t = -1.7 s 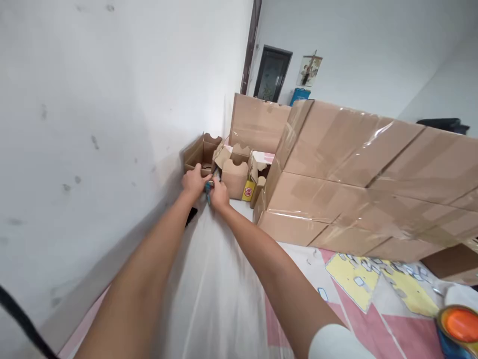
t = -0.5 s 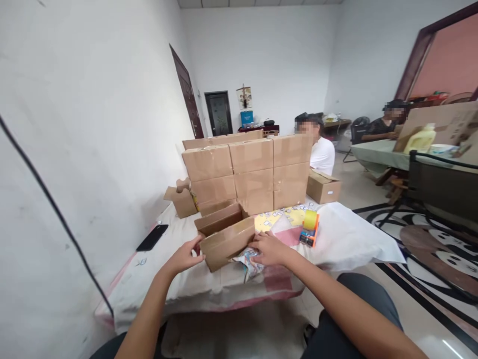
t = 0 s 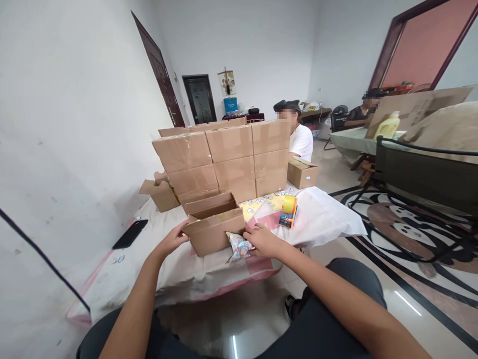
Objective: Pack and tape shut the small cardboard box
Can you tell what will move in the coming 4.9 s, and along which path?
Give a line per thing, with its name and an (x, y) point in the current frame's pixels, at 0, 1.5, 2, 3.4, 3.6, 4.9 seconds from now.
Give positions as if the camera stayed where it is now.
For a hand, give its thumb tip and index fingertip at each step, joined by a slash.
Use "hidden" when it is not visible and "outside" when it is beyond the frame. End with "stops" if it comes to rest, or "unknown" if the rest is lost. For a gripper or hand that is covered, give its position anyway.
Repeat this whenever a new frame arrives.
small cardboard box: (214, 224) (219, 223) (218, 224) (224, 221) (224, 221) (221, 224)
colorful printed packet: (239, 246) (204, 224) (215, 220) hidden hidden hidden
orange and blue tape dispenser with yellow roll: (288, 210) (288, 210) (288, 210) (284, 211) (274, 211) (274, 210)
left hand: (192, 236)/(197, 227) (206, 232)/(191, 219) (201, 232)/(194, 214) (232, 221)/(226, 206) (230, 223)/(228, 211) (271, 241)/(274, 254)
right hand: (249, 253)/(246, 239) (219, 223)/(215, 224) (243, 203)/(237, 211) (281, 207)/(287, 209) (271, 205)/(275, 206) (287, 195)/(276, 198)

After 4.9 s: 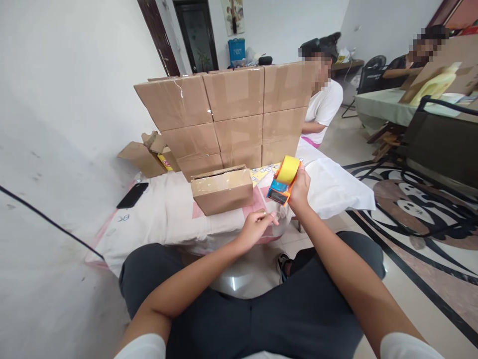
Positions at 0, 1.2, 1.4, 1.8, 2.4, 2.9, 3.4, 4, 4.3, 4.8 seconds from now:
orange and blue tape dispenser with yellow roll: (285, 179) (279, 198) (318, 179) (290, 186) stops
strip of clear tape: (272, 207) (273, 221) (265, 244) (260, 218) (254, 200) (258, 177) (218, 177) (219, 183) (221, 182) (228, 180)
left hand: (276, 212)/(278, 224) (279, 215)/(277, 231) (275, 232)/(266, 247) (264, 209)/(264, 221) (251, 201)/(244, 216) (248, 208)/(249, 206) (214, 192)/(215, 179) (219, 191)/(208, 169) (219, 191)/(219, 181) (214, 191)/(220, 183)
right hand: (302, 163)/(286, 167) (284, 179)/(283, 185) (325, 156)/(317, 164) (291, 172)/(292, 174) (263, 192)/(261, 188) (262, 172)/(263, 175) (212, 175)/(218, 169) (214, 175)/(219, 171) (220, 173)/(225, 164) (246, 193)/(248, 169)

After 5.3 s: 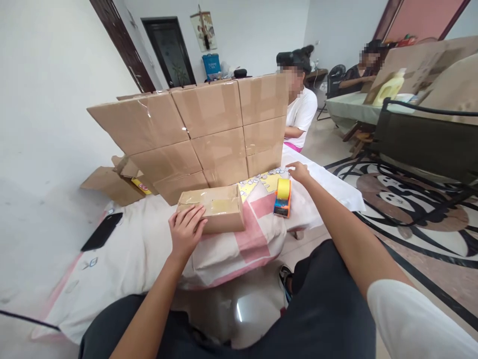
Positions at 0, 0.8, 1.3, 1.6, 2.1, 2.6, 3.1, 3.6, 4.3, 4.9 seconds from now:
strip of clear tape: (219, 204) (219, 203) (218, 204) (218, 207) (218, 209) (217, 212) (216, 211) (216, 211) (209, 212) (209, 212)
left hand: (203, 219)/(205, 208) (204, 219)/(205, 207) (205, 220)/(205, 209) (205, 220)/(205, 209) (204, 221)/(204, 210) (201, 221)/(202, 213) (202, 223)/(202, 212) (202, 223)/(203, 211) (234, 238)/(220, 225) (230, 225)/(222, 222)
right hand: (290, 168)/(287, 166) (285, 167)/(283, 169) (257, 191)/(257, 194) (247, 207)/(243, 206) (244, 207)/(240, 206) (247, 214)/(243, 205) (247, 226)/(245, 224) (244, 211)/(244, 212) (236, 222)/(237, 222) (237, 218)/(241, 219)

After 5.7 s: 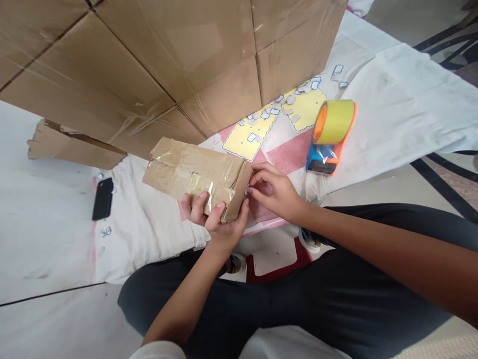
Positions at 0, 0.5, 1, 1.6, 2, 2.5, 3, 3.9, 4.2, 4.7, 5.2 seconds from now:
left hand: (242, 202)/(220, 205) (243, 200)/(225, 206) (240, 209)/(222, 205) (239, 209)/(226, 209) (240, 202)/(222, 209) (239, 201)/(226, 208) (240, 200)/(225, 209) (236, 202)/(222, 207) (237, 203)/(223, 208) (235, 203)/(223, 210) (235, 204)/(222, 215)
right hand: (251, 189)/(252, 188) (251, 191)/(251, 190) (250, 196)/(248, 198) (247, 205)/(244, 206) (254, 201)/(244, 203) (244, 191)/(242, 169) (241, 194)/(241, 177) (242, 190)/(252, 181) (241, 195)/(246, 178) (239, 195)/(249, 181) (242, 198)/(242, 177)

